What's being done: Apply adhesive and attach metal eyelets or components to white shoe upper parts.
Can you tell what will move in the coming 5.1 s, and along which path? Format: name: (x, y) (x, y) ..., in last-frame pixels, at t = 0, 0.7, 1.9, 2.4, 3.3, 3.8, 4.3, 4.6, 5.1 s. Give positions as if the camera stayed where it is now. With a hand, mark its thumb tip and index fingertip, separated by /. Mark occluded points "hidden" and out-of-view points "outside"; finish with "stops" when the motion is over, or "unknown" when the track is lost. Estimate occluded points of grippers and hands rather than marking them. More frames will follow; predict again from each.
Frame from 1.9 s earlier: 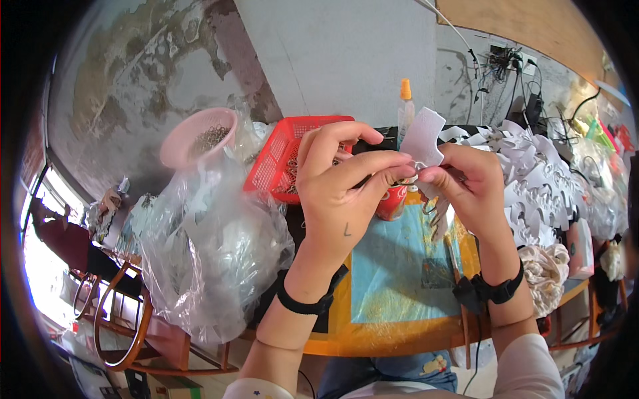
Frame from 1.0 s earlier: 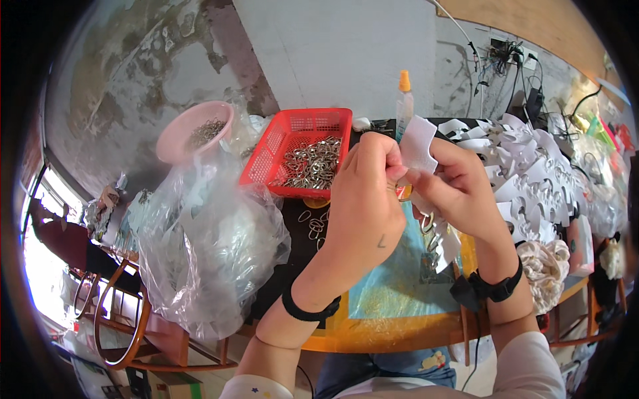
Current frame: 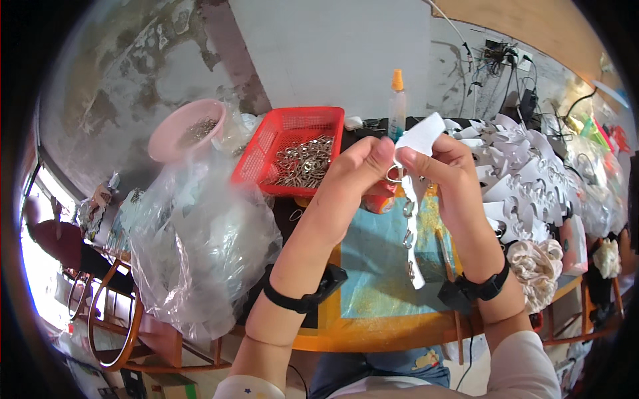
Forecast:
white shoe upper piece with metal rings: (412, 190) (408, 193) (401, 196) (393, 208) (392, 183) (399, 189) (390, 187) (401, 201) (418, 210)
left hand: (385, 140)/(399, 164) (405, 179)/(397, 172) (388, 142)/(381, 173) (392, 165)/(377, 187) (374, 136)/(360, 168) (386, 159)/(369, 187) (375, 145)/(367, 179) (409, 171)/(402, 186) (416, 165)/(417, 177)
right hand: (406, 155)/(401, 149) (409, 137)/(402, 145) (402, 176)/(400, 156) (401, 158)/(399, 184) (416, 161)/(404, 178) (409, 161)/(400, 166) (413, 168)/(399, 173) (411, 144)/(404, 157) (424, 124)/(418, 144)

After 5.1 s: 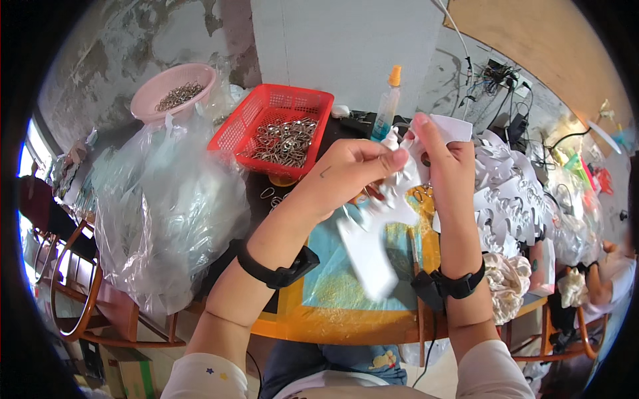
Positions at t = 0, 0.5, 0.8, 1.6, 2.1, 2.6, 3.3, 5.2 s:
white shoe upper piece with metal rings: (397, 202) (390, 176) (391, 168) (394, 174) (389, 186) (382, 215) (379, 214) hidden
left hand: (404, 156)/(401, 170) (391, 166)/(380, 170) (387, 187)/(381, 176) (359, 152)/(365, 140) (354, 159)/(363, 145) (354, 197)/(370, 187) (339, 197)/(369, 146) (154, 250)/(156, 226)
right hand: (419, 118)/(407, 137) (396, 136)/(395, 138) (403, 129)/(398, 131) (460, 172)/(444, 162) (446, 192)/(437, 185) (418, 213)/(420, 212) (424, 214)/(423, 199) (452, 298)/(450, 275)

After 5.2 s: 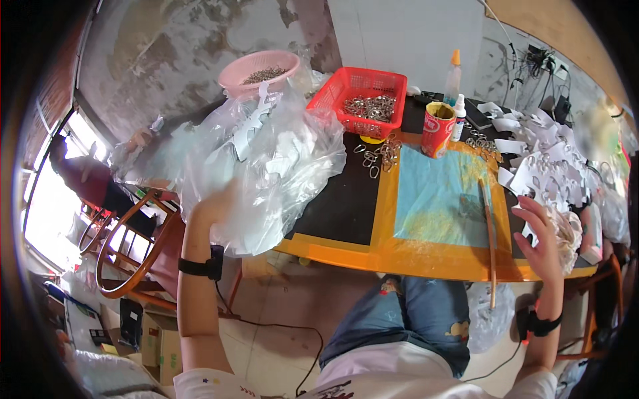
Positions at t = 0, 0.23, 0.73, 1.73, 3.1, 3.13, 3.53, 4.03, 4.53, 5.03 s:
white notched shoe upper piece: hidden hidden (230, 116) (364, 142) (452, 231) stops
wooden-handled glue brush: (490, 237) (490, 237) (490, 237) (490, 237) (533, 110) (529, 100) (487, 80) (501, 83) (518, 93) (502, 234)
left hand: (241, 199)/(245, 179) (253, 194)/(251, 176) (225, 147)/(216, 120) (340, 191)/(358, 174) (421, 254)/(425, 235) (420, 254)/(425, 235) (425, 257)/(429, 242) (424, 258)/(426, 247) (429, 264)/(427, 248) (428, 269)/(432, 257)
right hand: (518, 238)/(516, 211) (515, 229)/(512, 210) (509, 231)/(506, 223) (514, 225)/(507, 218) (538, 103)/(534, 105) (530, 94)/(528, 98) (460, 92)/(469, 98) (490, 76)/(490, 80) (502, 88)/(501, 88) (503, 226)/(504, 229)

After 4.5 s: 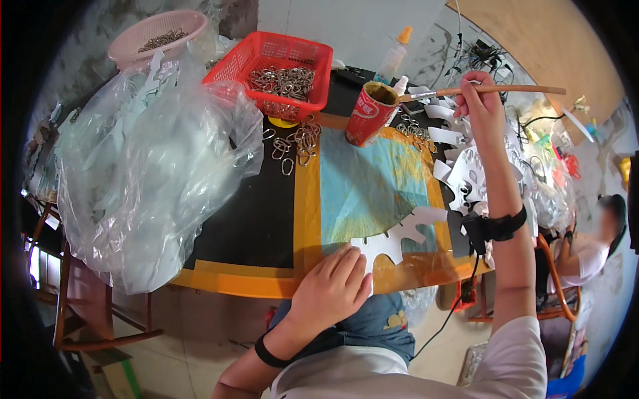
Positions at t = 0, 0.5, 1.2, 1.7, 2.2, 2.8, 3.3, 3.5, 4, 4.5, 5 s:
wooden-handled glue brush: (479, 90) (459, 248) (440, 267) (438, 262) (445, 257) (445, 263) (441, 258) (449, 256) (454, 258) (453, 253) (447, 250)
left hand: (365, 276)/(362, 259) (366, 282)/(368, 269) (365, 287)/(367, 272) (364, 287)/(369, 271) (365, 286)/(369, 264) stops
right hand: (462, 80)/(459, 80) (459, 239)/(456, 239) (429, 264)/(435, 259) (428, 261)/(433, 259) (435, 254)/(439, 251) (431, 258)/(435, 257) (427, 253)/(430, 254) (433, 251)/(435, 251) (435, 252)/(435, 251) (437, 246)/(435, 249) (433, 244)/(432, 245)

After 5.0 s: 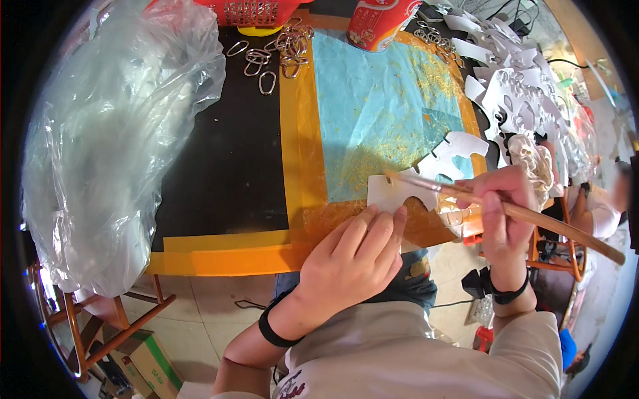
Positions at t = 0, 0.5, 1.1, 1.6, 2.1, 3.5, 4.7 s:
white notched shoe upper piece: (421, 174) (424, 179) (420, 179) (417, 175) (420, 175) (438, 117) (388, 171)
wooden-handled glue brush: (507, 207) (523, 187) (501, 208) (506, 183) (508, 196) outside (526, 7)
left hand: (387, 242)/(400, 213) (367, 232)/(367, 211) (375, 217)/(364, 177) (370, 211)/(356, 172) (379, 214)/(368, 182) (386, 174)/(407, 153) (357, 222)/(369, 210)
right hand: (486, 195)/(482, 194) (517, 177)/(514, 152) (475, 189)/(467, 182) (523, 186)/(510, 174) (528, 194)/(515, 190) outside outside

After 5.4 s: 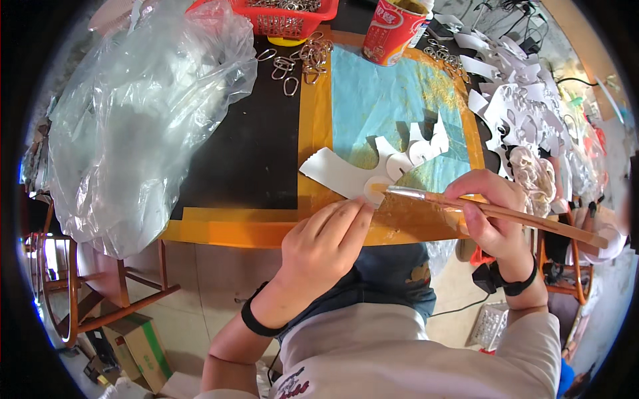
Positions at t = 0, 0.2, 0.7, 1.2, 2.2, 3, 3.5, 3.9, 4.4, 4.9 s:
wooden-handled glue brush: (489, 209) (494, 216) (484, 202) (494, 208) (495, 189) (476, 212) (477, 213) (478, 214) (481, 218) (479, 229)
right hand: (461, 208)/(456, 197) (463, 213)/(457, 202) (462, 202)/(455, 196) (464, 208)/(457, 199) (489, 191)/(475, 171) (456, 214)/(455, 200) (454, 213)/(454, 200) (450, 211)/(450, 197) (454, 214)/(457, 202) (455, 221)/(456, 210)

